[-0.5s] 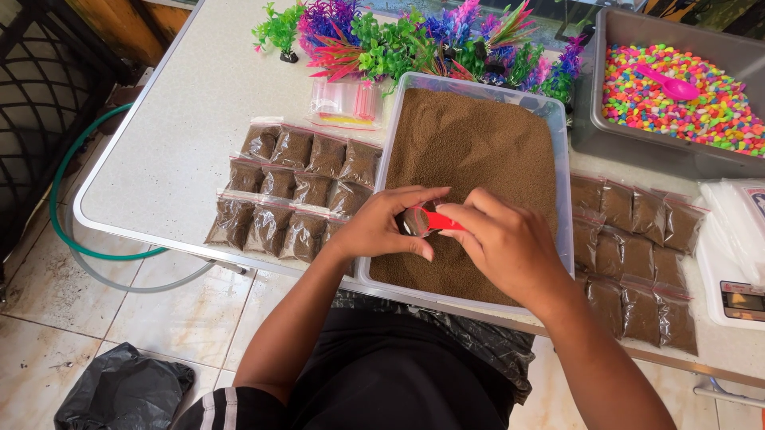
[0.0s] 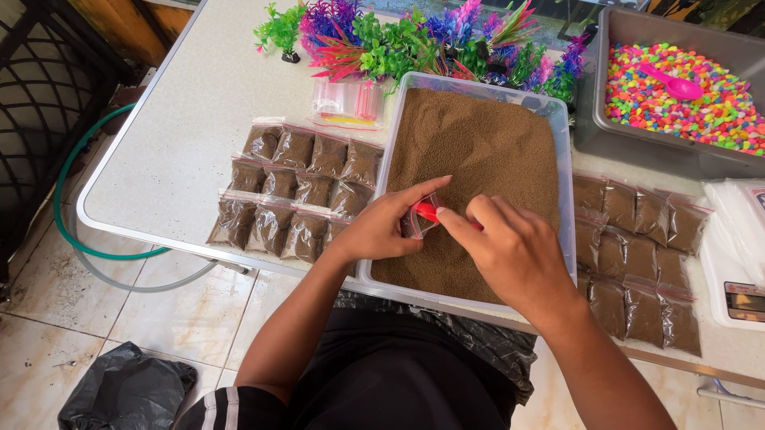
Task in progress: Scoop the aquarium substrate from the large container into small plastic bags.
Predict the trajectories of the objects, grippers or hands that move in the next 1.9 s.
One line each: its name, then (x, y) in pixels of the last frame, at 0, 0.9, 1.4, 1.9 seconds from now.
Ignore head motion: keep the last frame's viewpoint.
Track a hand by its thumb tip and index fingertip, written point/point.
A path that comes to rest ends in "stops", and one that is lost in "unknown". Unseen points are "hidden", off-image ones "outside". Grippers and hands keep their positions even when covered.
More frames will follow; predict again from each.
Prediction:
red plastic measuring scoop: (435, 215) (444, 207) (472, 200) (483, 245)
small clear plastic bag of substrate: (414, 223) (409, 222) (383, 217) (384, 215)
left hand: (415, 242)/(440, 177) (428, 243)/(446, 207) (397, 211)/(425, 183) (382, 200)/(419, 185)
right hand: (469, 221)/(445, 218) (475, 208)/(447, 208) (495, 214)/(489, 190) (502, 251)/(484, 231)

